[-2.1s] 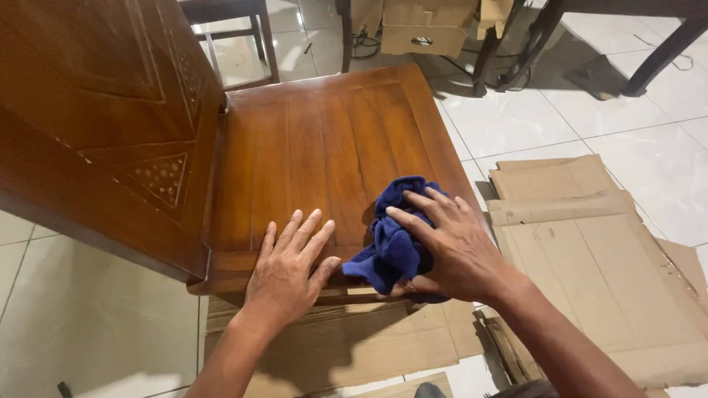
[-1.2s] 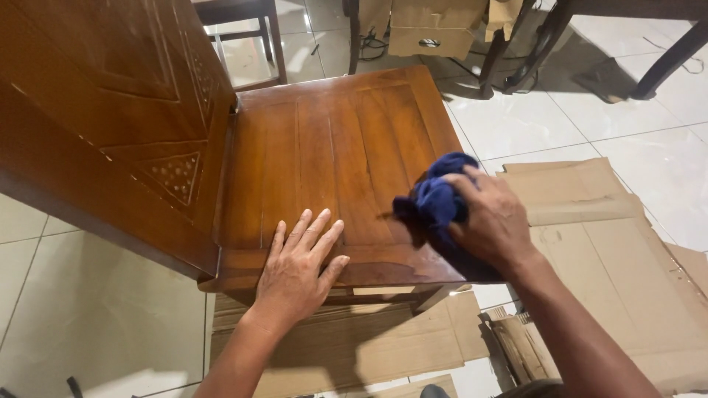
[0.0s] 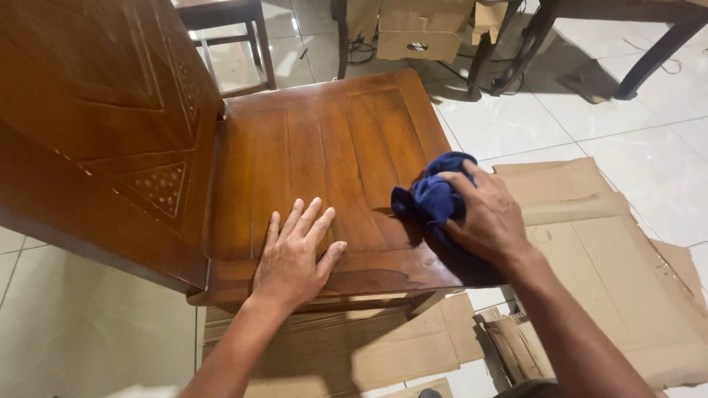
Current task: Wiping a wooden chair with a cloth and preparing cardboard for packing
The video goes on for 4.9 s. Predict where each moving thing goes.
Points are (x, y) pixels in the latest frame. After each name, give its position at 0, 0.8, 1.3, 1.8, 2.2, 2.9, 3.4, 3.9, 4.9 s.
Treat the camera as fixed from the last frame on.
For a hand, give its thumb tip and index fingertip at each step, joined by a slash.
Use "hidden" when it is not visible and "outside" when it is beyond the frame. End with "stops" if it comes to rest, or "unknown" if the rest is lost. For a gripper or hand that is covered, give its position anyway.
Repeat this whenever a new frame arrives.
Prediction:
blue cloth: (437, 196) (396, 229) (413, 197) (414, 197) (376, 243) (404, 199) (313, 236) (374, 183) (348, 248)
left hand: (340, 246)/(332, 213) (339, 246)/(333, 214) (338, 247)/(328, 216) (339, 246)/(329, 215) (338, 248)/(327, 215) (336, 255)/(325, 221) (295, 238)/(291, 209) (280, 249)/(277, 221) (334, 261)/(322, 216)
right hand: (441, 221)/(438, 177) (408, 251)/(398, 204) (390, 221)/(417, 180) (410, 209)/(420, 174) (377, 266)/(373, 218) (406, 210)/(407, 175) (300, 258)/(295, 216) (384, 208)/(375, 167) (365, 273)/(343, 231)

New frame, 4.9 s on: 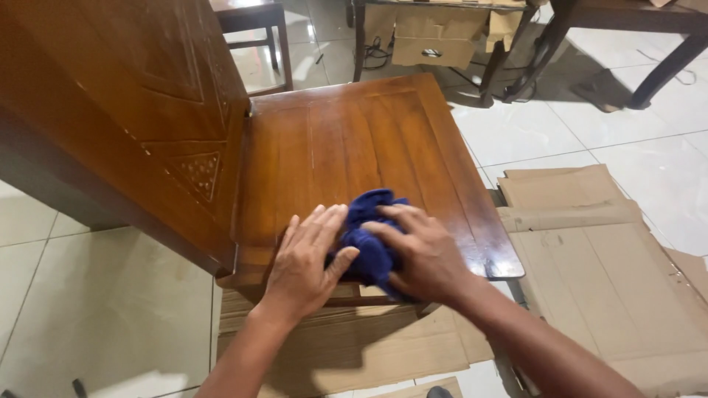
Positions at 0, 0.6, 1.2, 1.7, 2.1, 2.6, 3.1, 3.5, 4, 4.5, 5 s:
blue cloth: (371, 241) (423, 172) (398, 106) (390, 74) (393, 119) (404, 226) (385, 140) (315, 160) (353, 108) (367, 98) (287, 113)
left hand: (359, 252)/(347, 209) (386, 214)/(377, 178) (386, 144)/(377, 123) (385, 143)/(378, 119) (374, 137)/(367, 119) (379, 197)/(373, 173) (330, 202)/(326, 175) (324, 194)/(303, 179) (326, 192)/(299, 165) (327, 189)/(296, 161) (326, 189)/(293, 161)
right hand: (386, 266)/(366, 225) (426, 191)/(427, 157) (400, 121)/(403, 95) (393, 88)/(398, 66) (399, 138)/(397, 109) (415, 247)/(402, 214) (392, 158)/(384, 123) (324, 181)/(311, 148) (351, 118)/(360, 96) (371, 106)/(372, 85) (288, 120)/(289, 98)

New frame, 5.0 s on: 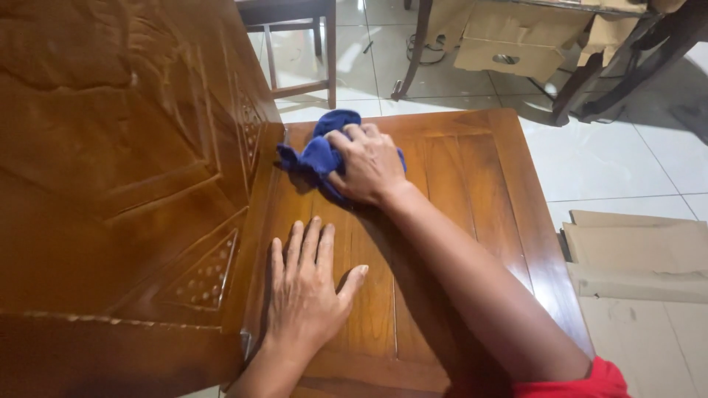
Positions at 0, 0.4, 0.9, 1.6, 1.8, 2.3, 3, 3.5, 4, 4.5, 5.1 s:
blue cloth: (326, 155) (350, 260) (364, 223) (298, 152) (294, 166) (277, 292) (341, 331) (266, 323) (366, 391) outside outside
left hand: (364, 271)/(326, 229) (348, 268)/(322, 234) (355, 273)/(329, 243) (352, 272)/(328, 245) (351, 274)/(326, 248) (317, 396)/(318, 389) outside outside outside outside/(449, 345) outside/(451, 344)
right hand: (326, 164)/(331, 136) (355, 289)/(341, 250) (372, 246)/(366, 203) (297, 167)/(294, 135) (290, 180)/(290, 155) (286, 325)/(262, 282) (353, 358)/(345, 308) (260, 348)/(253, 308) outside/(369, 382) outside/(587, 382) outside

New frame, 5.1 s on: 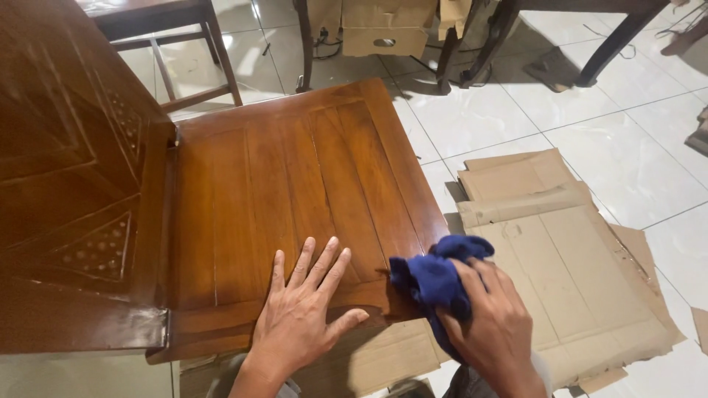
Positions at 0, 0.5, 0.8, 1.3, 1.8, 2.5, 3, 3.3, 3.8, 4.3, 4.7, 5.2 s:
blue cloth: (440, 281) (420, 247) (405, 251) (356, 264) (295, 259) (285, 193) (271, 180) (279, 209) (251, 165) (282, 212) (250, 174) (270, 127)
left hand: (367, 314)/(344, 253) (369, 317)/(344, 253) (366, 321)/(344, 259) (300, 315)/(297, 280) (252, 308)/(242, 271) (273, 258)/(250, 222) (273, 252)/(253, 219) (272, 250)/(252, 232) (262, 251)/(243, 217) (256, 253)/(240, 221) (260, 252)/(244, 224) (264, 250)/(251, 223)
right hand: (438, 302)/(452, 260) (419, 270)/(433, 230) (409, 271)/(412, 234) (362, 287)/(356, 247) (311, 285)/(298, 241) (297, 211)/(295, 178) (281, 197)/(279, 166) (292, 231)/(288, 196) (260, 180)/(261, 151) (289, 230)/(284, 199) (267, 191)/(260, 160) (281, 143)/(281, 111)

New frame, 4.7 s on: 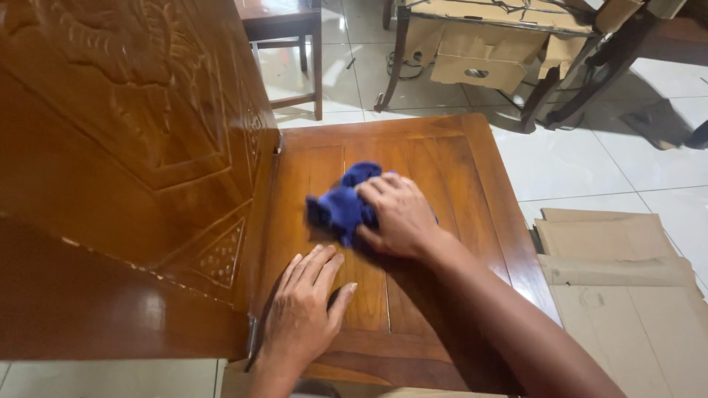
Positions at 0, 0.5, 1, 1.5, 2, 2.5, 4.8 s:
blue cloth: (347, 205) (368, 159) (289, 207) (348, 334) (519, 329) (508, 305) (461, 252)
left hand: (350, 287)/(338, 255) (354, 287)/(345, 256) (354, 289)/(353, 270) (338, 339)/(337, 304) outside/(408, 325) (398, 383)/(407, 317) unknown
right hand: (360, 224)/(358, 193) (376, 176)/(382, 145) (283, 234)/(279, 195) (324, 386)/(317, 332) (521, 356)/(538, 310) (510, 332)/(529, 291) (470, 262)/(467, 244)

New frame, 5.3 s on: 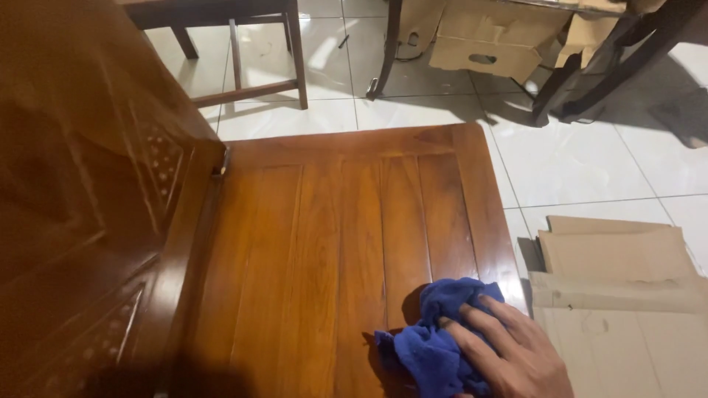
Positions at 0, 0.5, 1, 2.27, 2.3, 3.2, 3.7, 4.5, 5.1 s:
blue cloth: (440, 336) (449, 364) outside outside outside (158, 181) (135, 81) outside outside
right hand: (439, 381)/(445, 324) (453, 394)/(461, 341) outside outside/(16, 373) outside (139, 192)/(168, 164) (104, 77)/(130, 57) outside outside

